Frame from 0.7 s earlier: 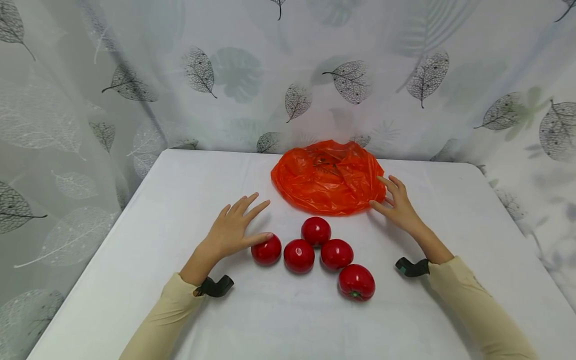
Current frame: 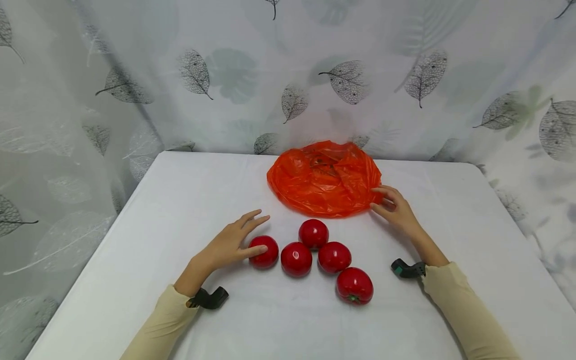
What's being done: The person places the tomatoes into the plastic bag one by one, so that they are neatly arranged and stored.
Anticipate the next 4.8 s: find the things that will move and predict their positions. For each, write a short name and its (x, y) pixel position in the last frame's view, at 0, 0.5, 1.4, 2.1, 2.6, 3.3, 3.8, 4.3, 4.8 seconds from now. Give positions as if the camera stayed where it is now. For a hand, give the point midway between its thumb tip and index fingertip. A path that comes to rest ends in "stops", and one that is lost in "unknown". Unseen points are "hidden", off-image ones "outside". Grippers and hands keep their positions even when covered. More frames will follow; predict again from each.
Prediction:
red tomato: (264, 252) (264, 252) (264, 251) (270, 230) (280, 213) (288, 197) (291, 187) (296, 179) (301, 169)
left hand: (270, 234) (271, 249) (271, 253) (276, 233) (287, 216) (296, 199) (298, 188) (304, 178) (309, 168)

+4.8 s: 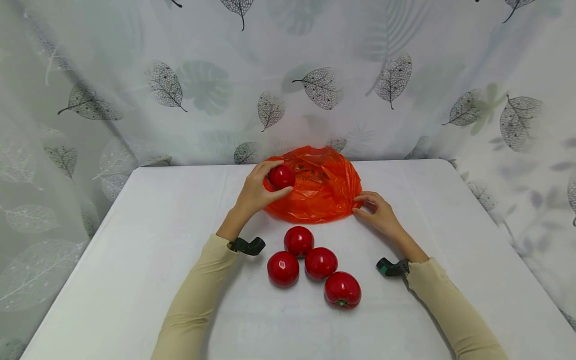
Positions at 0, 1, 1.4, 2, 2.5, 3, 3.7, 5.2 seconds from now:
red tomato: (282, 177) (287, 164) (287, 164) (284, 168) stops
left hand: (290, 176) (297, 162) (297, 162) (292, 165) (290, 165) (292, 166) (292, 167) (296, 174)

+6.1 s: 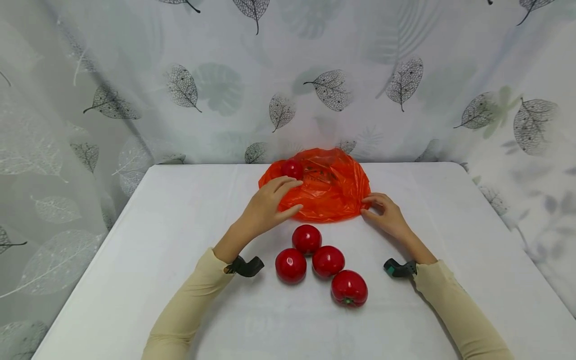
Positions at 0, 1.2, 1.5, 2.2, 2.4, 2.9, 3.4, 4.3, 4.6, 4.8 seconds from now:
red tomato: (291, 265) (291, 265) (291, 265) (291, 266) (290, 265) (288, 247) (294, 223) (294, 196) stops
left hand: (303, 196) (295, 250) (300, 262) (302, 267) (301, 266) (298, 249) (303, 224) (301, 195) (301, 190) (300, 190)

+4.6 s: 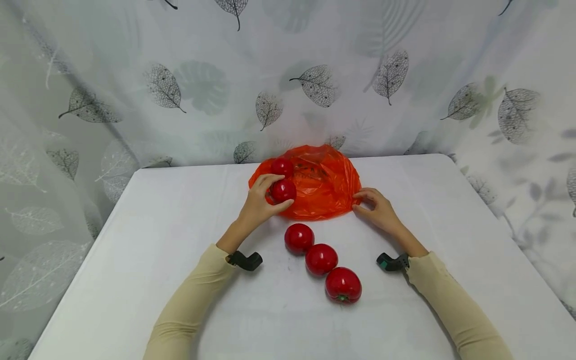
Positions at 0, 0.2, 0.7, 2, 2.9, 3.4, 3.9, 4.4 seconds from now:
left hand: (291, 189) (290, 188) (288, 188) (285, 188) (279, 195) (284, 209) (295, 229) (301, 238)

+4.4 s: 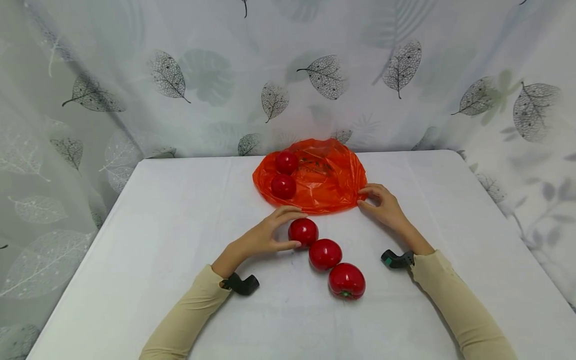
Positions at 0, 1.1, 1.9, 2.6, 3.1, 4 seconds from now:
red tomato: (303, 233) (303, 232) (305, 232) (306, 225) (308, 216) (314, 197)
left hand: (305, 232) (308, 236) (307, 234) (309, 227) (312, 218) (319, 199)

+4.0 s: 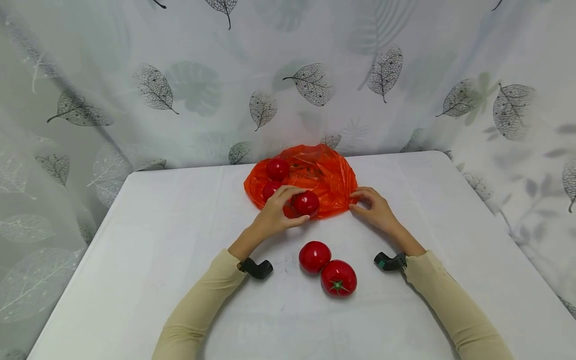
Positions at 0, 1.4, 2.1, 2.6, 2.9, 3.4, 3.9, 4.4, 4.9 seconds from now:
left hand: (310, 205) (315, 193) (310, 198) (308, 203) (311, 216) (318, 244) (319, 257) (318, 259) (316, 253)

